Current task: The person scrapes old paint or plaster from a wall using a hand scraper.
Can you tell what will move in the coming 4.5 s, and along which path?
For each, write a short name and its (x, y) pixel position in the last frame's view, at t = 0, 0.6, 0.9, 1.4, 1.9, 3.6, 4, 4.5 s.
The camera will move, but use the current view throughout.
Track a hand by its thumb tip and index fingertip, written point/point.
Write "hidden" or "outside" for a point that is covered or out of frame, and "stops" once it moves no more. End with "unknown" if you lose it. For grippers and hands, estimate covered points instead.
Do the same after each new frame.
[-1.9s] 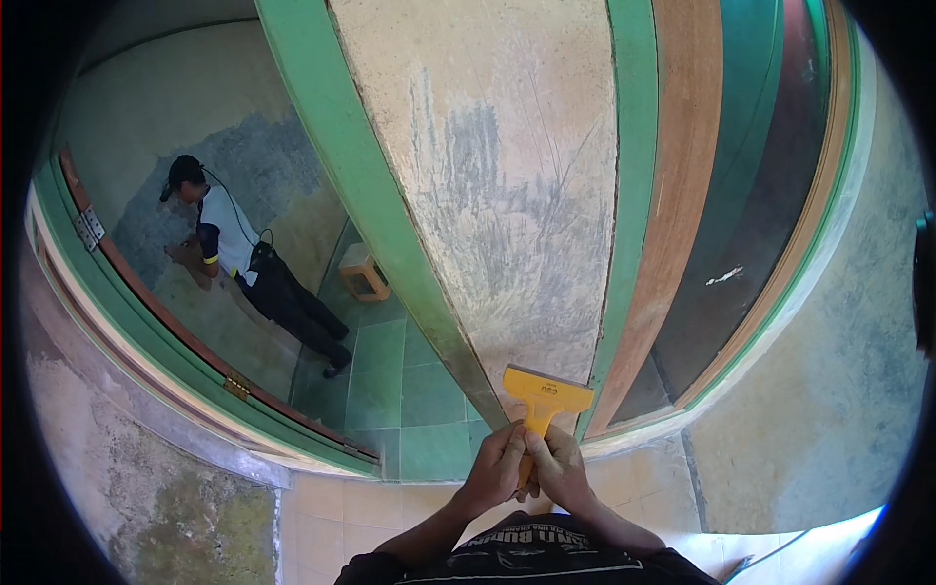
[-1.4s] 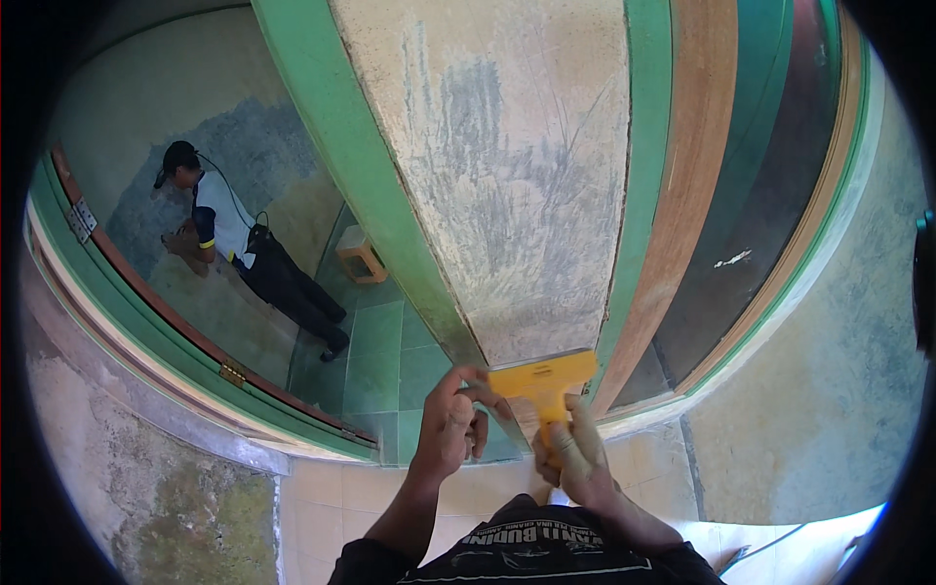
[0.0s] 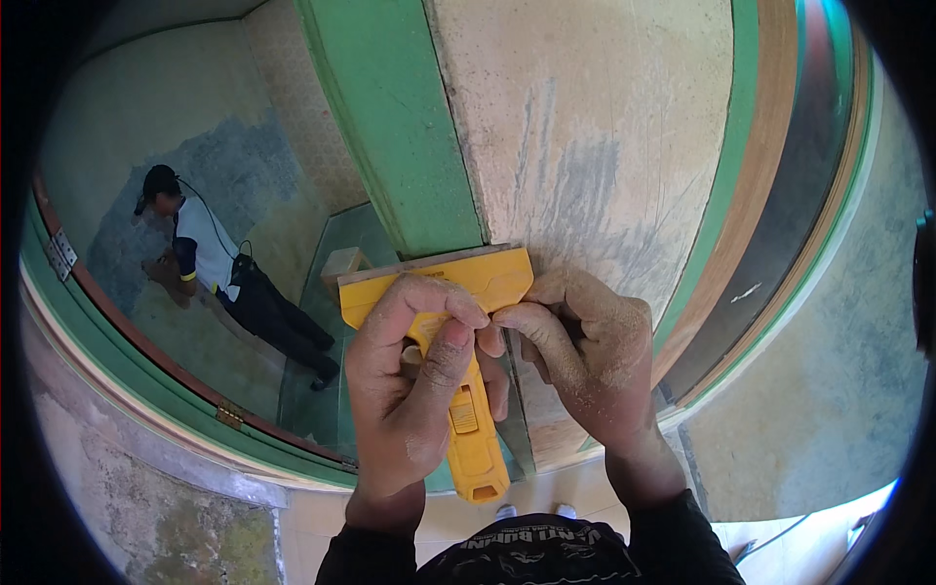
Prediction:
yellow hand scraper: (455, 358) (467, 363) (460, 365) (459, 364) (460, 350) (457, 342) (438, 301) (438, 311)
left hand: (471, 319)/(477, 318) (479, 312)/(461, 309) (472, 308)/(449, 312) (463, 302)/(440, 307) (465, 296)/(442, 307) (460, 269)/(430, 275) (447, 203)/(417, 202) (440, 215)/(409, 209)
right hand: (509, 323)/(515, 307) (517, 317)/(521, 277) (516, 311)/(512, 283) (507, 300)/(503, 279) (507, 293)/(497, 273) (503, 265)/(495, 254) (504, 220)/(491, 208) (497, 205)/(490, 200)

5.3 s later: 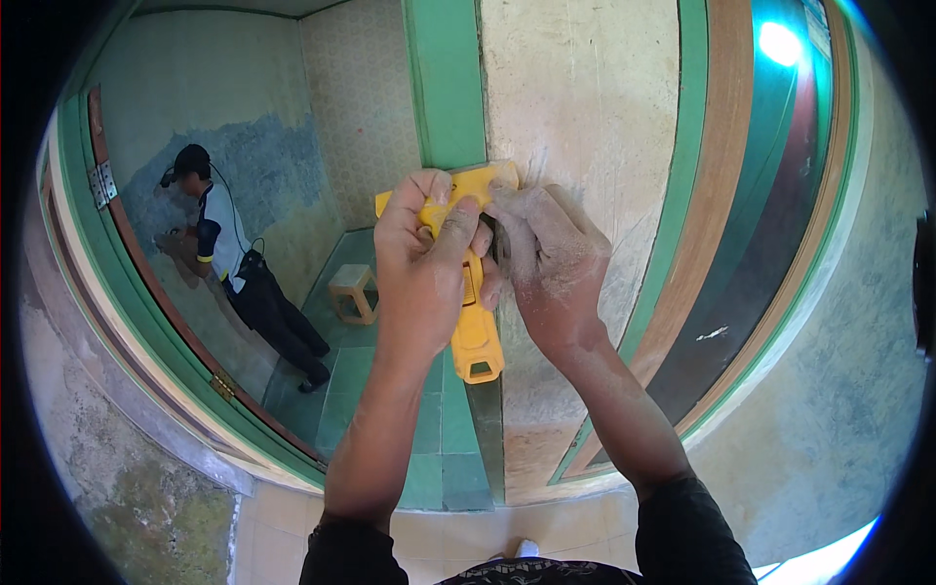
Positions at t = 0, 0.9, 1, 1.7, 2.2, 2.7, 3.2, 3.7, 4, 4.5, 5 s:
yellow hand scraper: (464, 257) (460, 236) (460, 197) (462, 198) (453, 149) (453, 332) (466, 546) (509, 526) (493, 512) (456, 450) (462, 295)
left hand: (476, 195)/(458, 192) (468, 160)/(452, 158) (474, 142)/(455, 140) (469, 121)/(450, 118) (464, 93)/(446, 85) (466, 306)/(459, 293) (486, 543)/(481, 537) (535, 522)/(529, 519) (516, 506)/(510, 501) (467, 440)/(449, 446) (488, 274)/(463, 290)
right hand: (507, 205)/(502, 188) (514, 177)/(500, 157) (516, 157)/(501, 138) (504, 127)/(498, 121) (500, 97)/(501, 95) (502, 294)/(501, 291) (524, 523)/(519, 530) (549, 508)/(545, 511) (581, 481)/(581, 491) (564, 428)/(559, 422) (516, 290)/(522, 246)

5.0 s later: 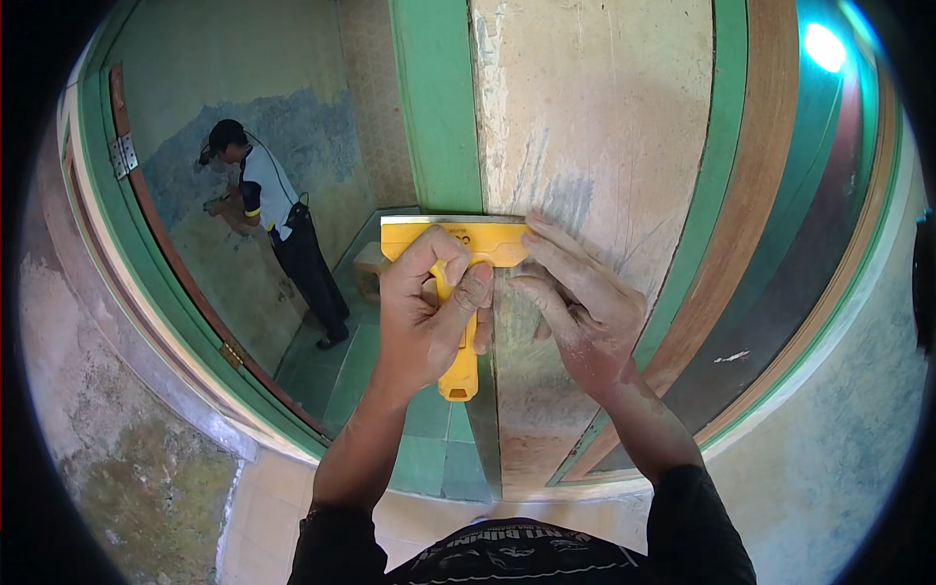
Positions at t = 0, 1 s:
left hand: (489, 272)/(458, 287) (475, 246)/(454, 267)
right hand: (521, 292)/(530, 243) (508, 251)/(495, 278)

